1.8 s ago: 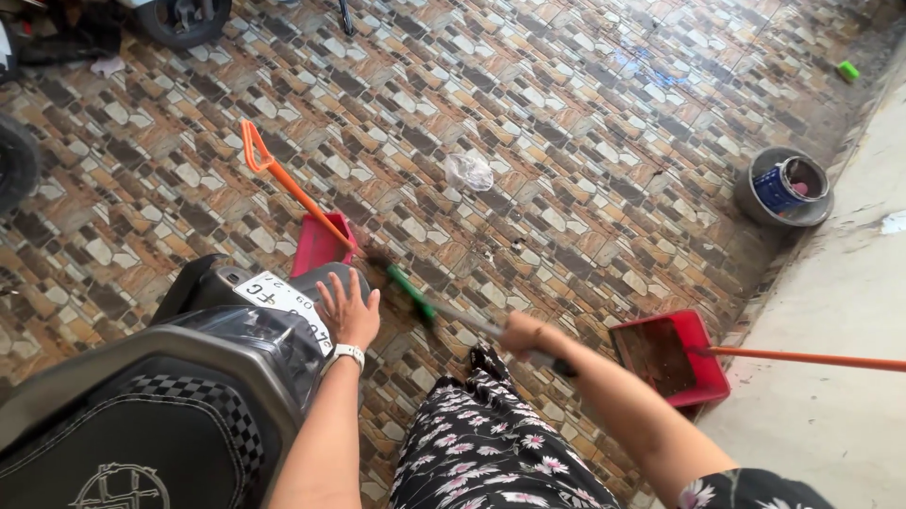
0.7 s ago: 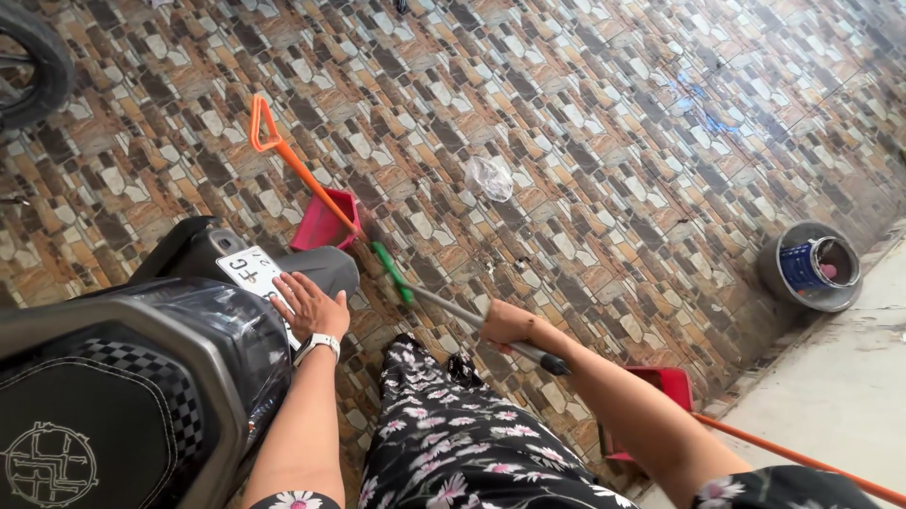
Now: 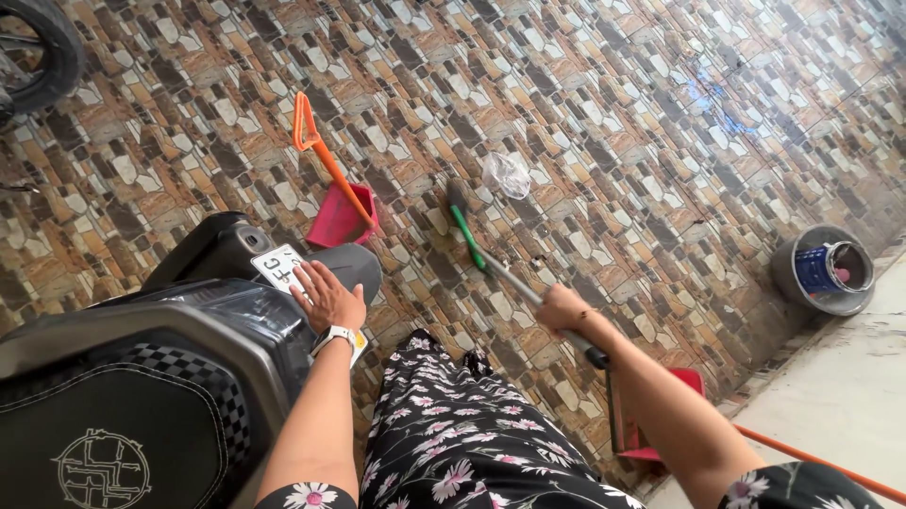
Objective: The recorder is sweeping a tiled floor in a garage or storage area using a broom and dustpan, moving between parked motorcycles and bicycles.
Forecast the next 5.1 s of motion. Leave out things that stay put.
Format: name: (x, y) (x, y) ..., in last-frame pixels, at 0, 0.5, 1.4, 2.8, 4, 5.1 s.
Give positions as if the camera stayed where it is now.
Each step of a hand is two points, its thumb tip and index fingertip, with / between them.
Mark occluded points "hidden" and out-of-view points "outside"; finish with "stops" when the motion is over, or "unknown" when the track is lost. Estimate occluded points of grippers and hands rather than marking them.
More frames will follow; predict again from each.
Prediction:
green broom with gray handle: (503, 273) (486, 252) (545, 282) (342, 27) outside outside
pink dustpan with orange handle: (340, 199) (340, 199) (340, 199) (315, 185) (117, 177) outside
left hand: (360, 286)/(312, 260) (364, 286)/(319, 257) (375, 286)/(333, 257) (281, 74)/(279, 81) outside outside
right hand: (542, 314)/(544, 317) (517, 288)/(518, 289) (570, 324)/(577, 332) (393, 26)/(404, 32) outside outside

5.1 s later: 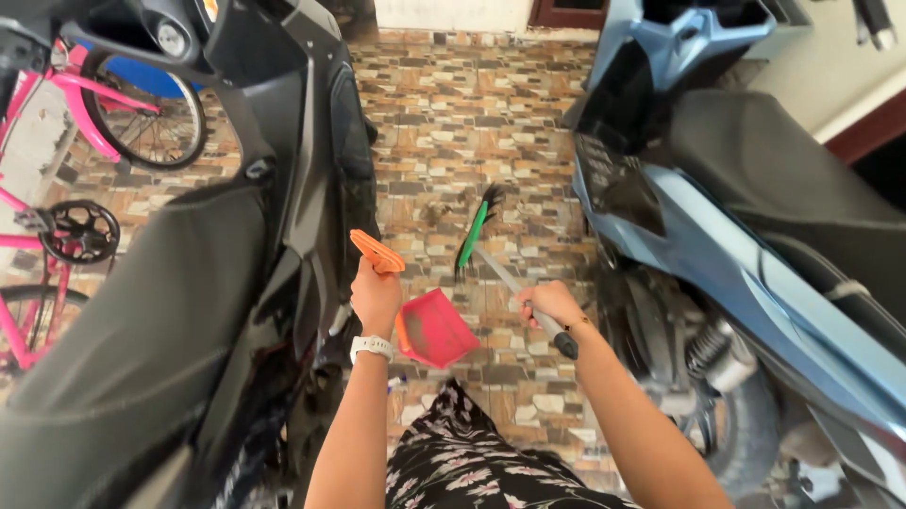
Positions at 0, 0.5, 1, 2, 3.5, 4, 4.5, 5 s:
green broom with gray handle: (498, 270) (479, 158) (479, 61) outside outside outside (535, 2) (556, 65)
pink dustpan with orange handle: (423, 321) (396, 182) (411, 56) outside outside outside outside outside
left hand: (388, 262)/(380, 262) (363, 143)/(359, 140) (380, 17)/(371, 19) outside outside outside outside outside
right hand: (519, 295)/(518, 302) (497, 178)/(497, 186) (494, 74)/(495, 78) outside outside outside outside/(500, 2) (531, 68)/(529, 68)

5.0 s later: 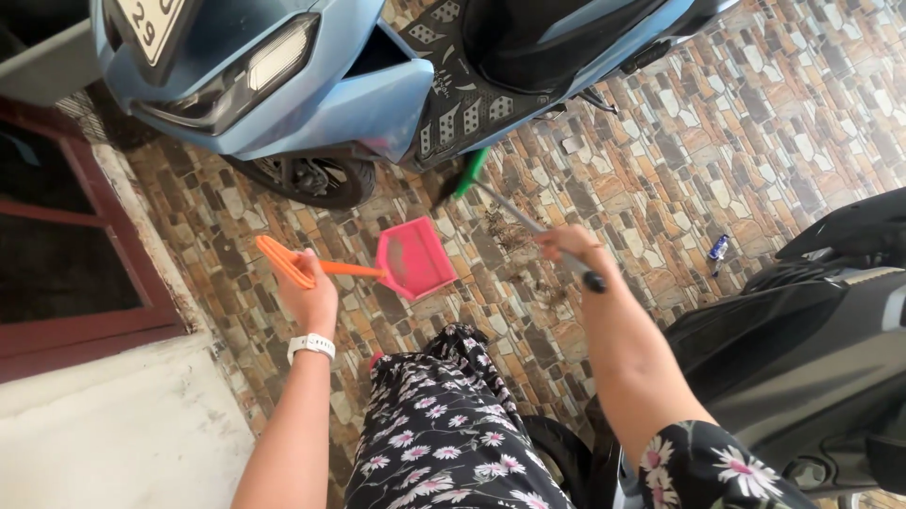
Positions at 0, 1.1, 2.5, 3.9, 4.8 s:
green broom with gray handle: (507, 206) (599, 261) (594, 397) (618, 281) (485, 259)
pink dustpan with orange handle: (399, 263) (397, 286) (503, 287) (497, 271) (385, 270)
left hand: (308, 251)/(290, 249) (331, 254)/(321, 259) (453, 253)/(425, 238) (437, 244)/(415, 237) (320, 261)/(302, 265)
right hand: (543, 237)/(536, 241) (625, 304)/(633, 315) (605, 397)/(599, 395) (633, 280)/(631, 282) (515, 296)/(518, 302)

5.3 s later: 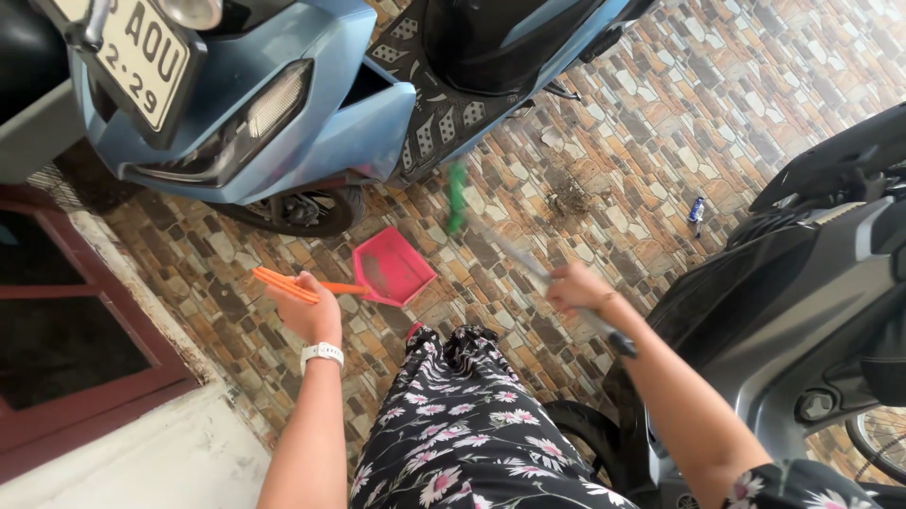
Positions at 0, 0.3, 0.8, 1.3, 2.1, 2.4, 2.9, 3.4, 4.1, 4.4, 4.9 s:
green broom with gray handle: (504, 246) (443, 259) (531, 235) (638, 234) (633, 160) (715, 148) (690, 200) (662, 183) (693, 153) (583, 172) (654, 139)
pink dustpan with orange handle: (378, 273) (372, 273) (388, 261) (480, 236) (557, 183) (556, 180) (557, 186) (553, 192) (528, 198) (516, 202) (531, 193)
left hand: (300, 275)/(266, 274) (303, 274)/(269, 275) (325, 263)/(296, 262) (419, 227)/(395, 229) (501, 187)/(481, 188) (494, 187)/(488, 196) (498, 183)/(480, 184) (491, 188)/(459, 187) (467, 206)/(425, 206) (462, 208)/(433, 209) (472, 204)/(431, 205)
right hand: (549, 296)/(544, 286) (483, 293)/(483, 291) (564, 287)/(567, 288) (696, 291)/(691, 286) (666, 190)/(664, 196) (740, 184)/(741, 193) (737, 234)/(735, 238) (715, 222)/(705, 219) (715, 200)/(721, 202) (619, 198)/(615, 203) (685, 165)/(684, 173)

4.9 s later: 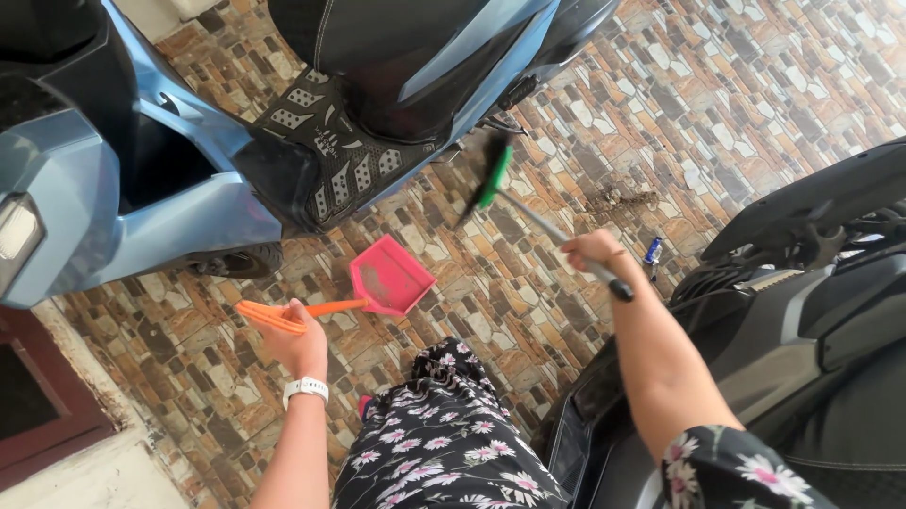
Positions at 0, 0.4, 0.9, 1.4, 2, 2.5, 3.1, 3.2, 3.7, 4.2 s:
green broom with gray handle: (532, 216) (524, 240) (495, 202) (499, 198) (527, 219) (492, 184) (487, 234) (472, 231) (594, 211) (578, 283)
pink dustpan with orange handle: (377, 284) (396, 278) (407, 273) (397, 270) (395, 273) (394, 267) (395, 269) (394, 269) (390, 269) (419, 268)
thin white straw: hidden hidden hidden hidden hidden hidden (511, 178) (511, 178) (582, 150) (621, 153)
left hand: (295, 304)/(247, 306) (313, 292)/(295, 296) (306, 300)/(294, 306) (305, 295)/(292, 299) (305, 293)/(258, 291) (306, 285)/(290, 288) (311, 283)/(296, 285) (309, 282)/(292, 283) (322, 284)/(307, 288) (346, 267)/(323, 264)
right hand: (563, 248)/(564, 255) (550, 279)/(549, 278) (512, 244)/(513, 245) (530, 227)/(530, 237) (564, 255)/(569, 267) (525, 202)/(522, 210) (526, 266)/(529, 273) (510, 263)/(510, 263) (620, 248)/(621, 249) (609, 322)/(617, 324)

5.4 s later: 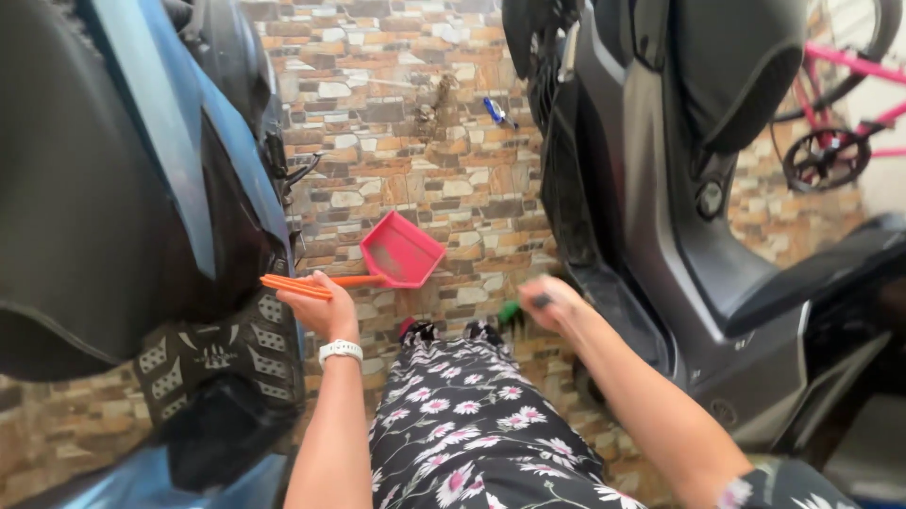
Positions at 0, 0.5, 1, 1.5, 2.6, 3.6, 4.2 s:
green broom with gray handle: (522, 308) (513, 256) (556, 342) (504, 206) (426, 195) (423, 209) (453, 131)
pink dustpan with orange handle: (391, 259) (394, 242) (388, 228) (368, 237) (339, 241) (327, 227) (355, 171)
left hand: (319, 273)/(293, 280) (338, 224)/(316, 226) (329, 219)/(301, 214) (314, 226)/(290, 226) (288, 246)/(265, 246) (276, 227)/(253, 230) (283, 175)/(262, 183)
right hand: (523, 285)/(532, 289) (526, 292)/(528, 301) (549, 327)/(555, 330) (504, 244)/(507, 246) (460, 238)/(454, 258) (446, 263)/(441, 275) (471, 187)/(468, 193)

